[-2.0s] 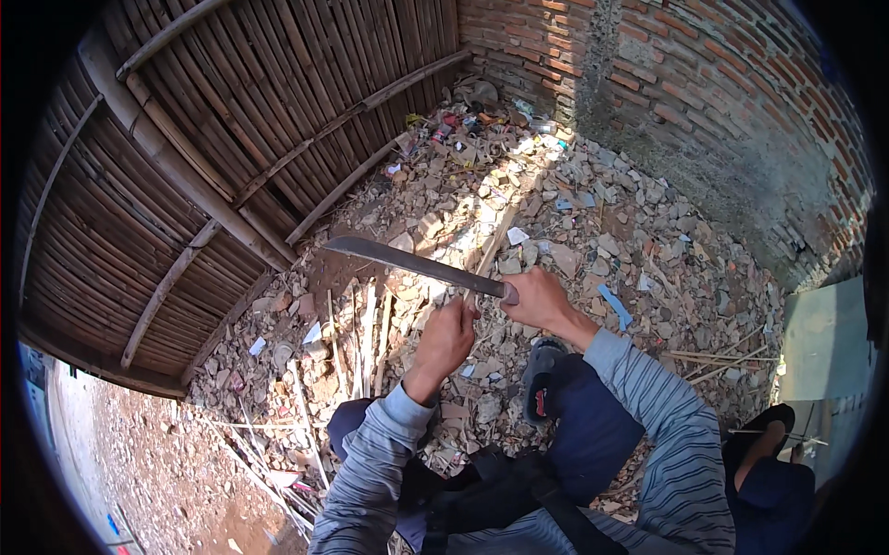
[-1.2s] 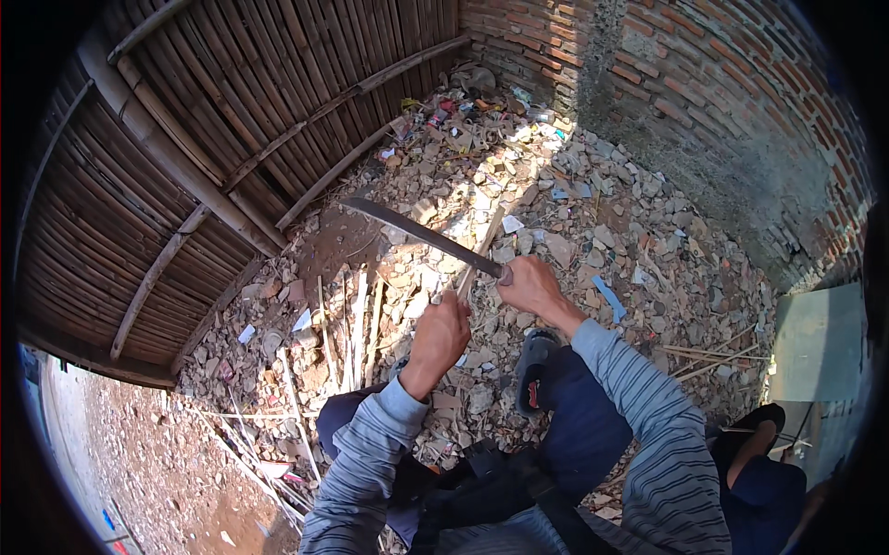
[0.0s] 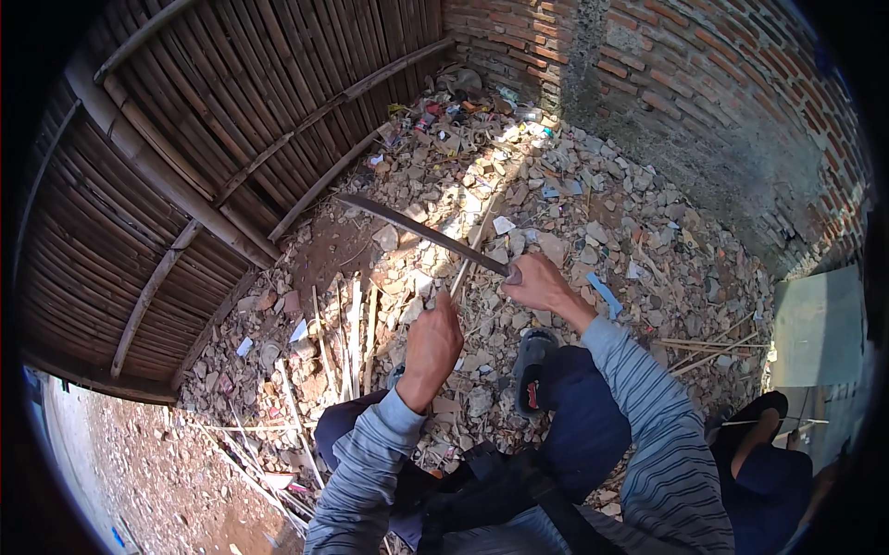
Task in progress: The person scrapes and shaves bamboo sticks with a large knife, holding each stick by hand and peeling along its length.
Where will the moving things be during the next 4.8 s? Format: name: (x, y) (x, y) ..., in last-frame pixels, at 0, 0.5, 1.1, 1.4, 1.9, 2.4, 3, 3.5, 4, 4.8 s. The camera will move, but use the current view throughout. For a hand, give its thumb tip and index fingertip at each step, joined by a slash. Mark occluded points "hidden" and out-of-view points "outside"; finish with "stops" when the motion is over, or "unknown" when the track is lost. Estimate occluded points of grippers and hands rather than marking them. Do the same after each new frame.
large machete knife: (433, 236) (423, 225) (437, 220) (425, 228) (429, 221) (424, 228) (461, 195) (485, 178) (437, 208) (415, 248)
right hand: (505, 284)/(519, 281) (499, 282)/(508, 281) (506, 276)/(516, 278) (508, 276)/(517, 275) (507, 272)/(515, 270) (504, 280)/(509, 276) (528, 260)/(540, 260) (538, 249)/(550, 254) (505, 267)/(514, 259) (496, 288)/(504, 275)

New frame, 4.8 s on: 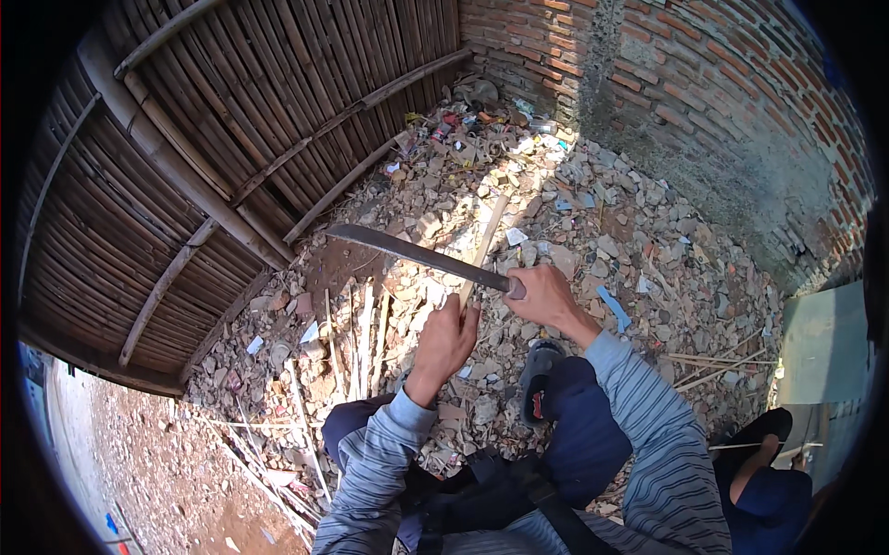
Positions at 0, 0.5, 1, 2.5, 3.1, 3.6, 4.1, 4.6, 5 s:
large machete knife: (426, 257) (410, 280) (463, 214) (411, 268) (403, 276) (403, 273) (402, 272) (408, 266) (415, 249)
thin bamboo stick: (481, 254) (477, 258) (489, 275) (477, 265) stops
left hand: (475, 307)/(459, 318) (472, 318)/(458, 321) (479, 332)/(464, 334) (466, 316)/(458, 324) stops
right hand: (504, 297)/(513, 286) (494, 312)/(500, 308) (519, 277)/(527, 278) (497, 303)/(503, 304) (489, 309)/(496, 310) (491, 304)/(498, 307) (491, 303)/(496, 304) (493, 300)/(498, 299) (499, 291)/(504, 291)

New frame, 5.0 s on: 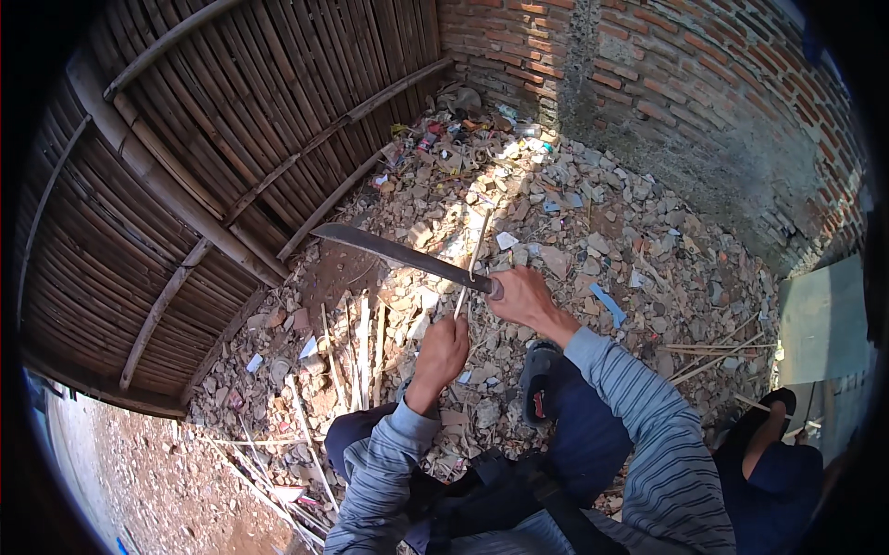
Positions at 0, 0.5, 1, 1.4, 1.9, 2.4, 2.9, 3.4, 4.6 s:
large machete knife: (408, 257) (409, 272) (415, 257) (419, 271) (447, 233) (506, 185) (495, 174) (434, 243) (431, 243)
thin bamboo stick: (472, 265) (476, 268) (473, 271) (475, 270) (482, 276) (496, 279) (464, 269) (469, 264) (475, 256)
left hand: (464, 316)/(459, 332) (469, 320)/(462, 333) (464, 325)/(458, 337) (465, 325)/(458, 337) (472, 330)/(463, 337) (478, 332)/(466, 339) (461, 312)/(446, 309) (464, 315)/(445, 310) (460, 308)/(460, 322)
right hand: (493, 293)/(497, 293) (493, 302)/(493, 297) (498, 290)/(500, 286) (504, 293)/(509, 289) (524, 271)/(529, 267) (544, 256)/(550, 253) (536, 244)/(549, 269) (492, 288)/(519, 295) (504, 292)/(507, 277)

